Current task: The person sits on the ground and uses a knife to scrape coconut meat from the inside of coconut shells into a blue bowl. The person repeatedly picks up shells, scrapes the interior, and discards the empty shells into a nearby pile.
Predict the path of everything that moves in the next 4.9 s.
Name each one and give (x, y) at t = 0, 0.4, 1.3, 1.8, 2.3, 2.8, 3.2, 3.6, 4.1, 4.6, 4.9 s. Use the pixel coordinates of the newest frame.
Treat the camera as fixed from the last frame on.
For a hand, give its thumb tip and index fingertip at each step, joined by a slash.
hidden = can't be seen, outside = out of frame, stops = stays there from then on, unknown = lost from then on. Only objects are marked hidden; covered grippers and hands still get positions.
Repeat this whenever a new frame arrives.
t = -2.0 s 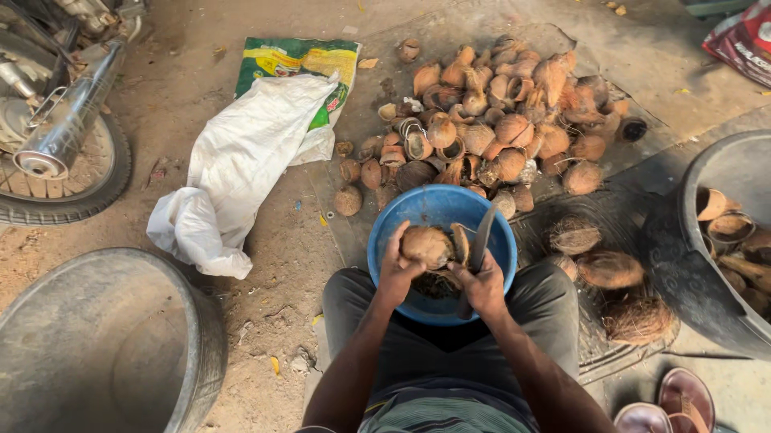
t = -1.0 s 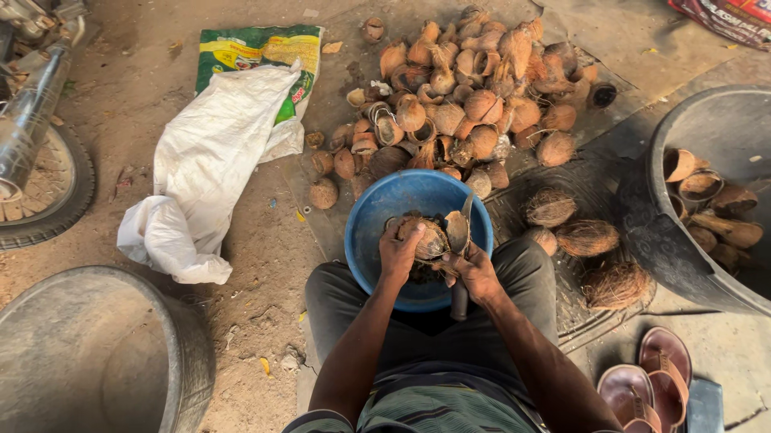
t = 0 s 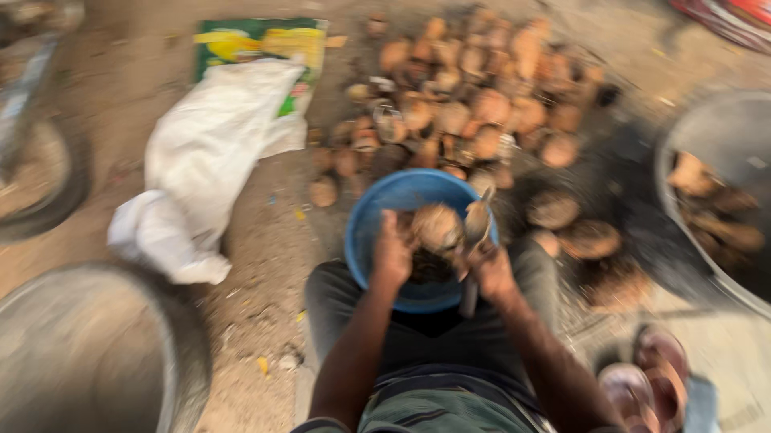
dark-handled knife: (475, 255) (621, 245) (569, 205) (521, 182) (500, 176) (452, 234) (499, 241) (524, 245) (510, 248) (468, 259) (462, 273)
fibrous brown coconut shell: (437, 229) (595, 205) stops
curved coconut shell fragment: (477, 220) (627, 222) hidden hidden hidden hidden hidden hidden hidden hidden hidden
left hand: (383, 217)/(401, 215) (375, 249)/(382, 249) (373, 260)/(380, 261) (360, 271)/(365, 275) (444, 221)/(430, 187) (341, 234)/(351, 229) (198, 295)/(215, 280) (224, 362)/(233, 382) (232, 335)/(231, 338) (315, 250)/(306, 242) (345, 203)/(313, 191)
right hand: (463, 249)/(460, 246) (603, 231)/(606, 238) (569, 219)/(576, 213) (518, 191)/(523, 199) (485, 191)/(483, 194) (432, 224)/(435, 209) (486, 239)/(486, 229) (516, 234)/(516, 221) (503, 239)/(504, 224) (464, 261)/(460, 256) (457, 289)/(458, 286)

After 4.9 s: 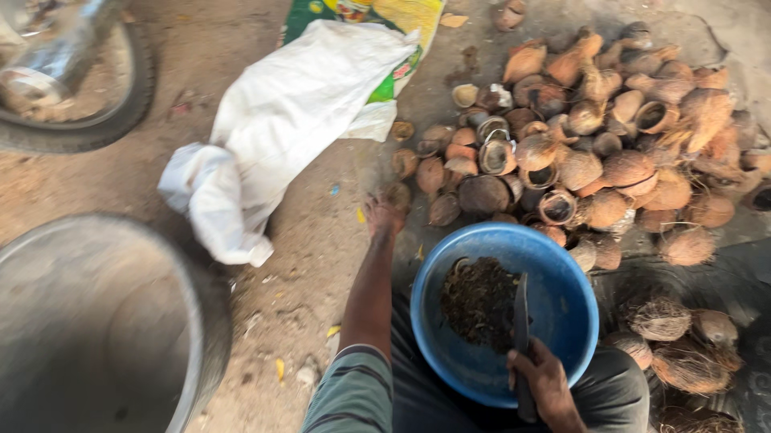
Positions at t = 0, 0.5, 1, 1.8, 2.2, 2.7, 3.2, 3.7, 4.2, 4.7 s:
dark-handled knife: (522, 337) (494, 324) (498, 324) (472, 305) (478, 314) (466, 296) (475, 322) (464, 302) (469, 312) (470, 318)
small round coconut shell: (394, 196) (403, 234) (461, 267) (453, 264) (451, 267) (444, 260) (462, 266) (452, 261) (452, 256) (457, 266)
left hand: (410, 207)/(381, 182) (374, 231)/(398, 216) (442, 247)/(461, 234) (443, 234)/(449, 235) (444, 240)/(452, 237) (437, 231)/(435, 232) (450, 246)/(460, 240) (438, 235)/(445, 241) (427, 233)/(449, 235) (439, 242)/(450, 238)
right hand: (511, 353)/(511, 347) (499, 337)/(487, 333) (528, 359)/(517, 327) (478, 322)/(476, 297) (489, 334)/(482, 313) (478, 320)/(473, 291) (478, 331)/(473, 310) (475, 320)/(470, 294) (472, 332)/(472, 309) (482, 340)/(479, 319)

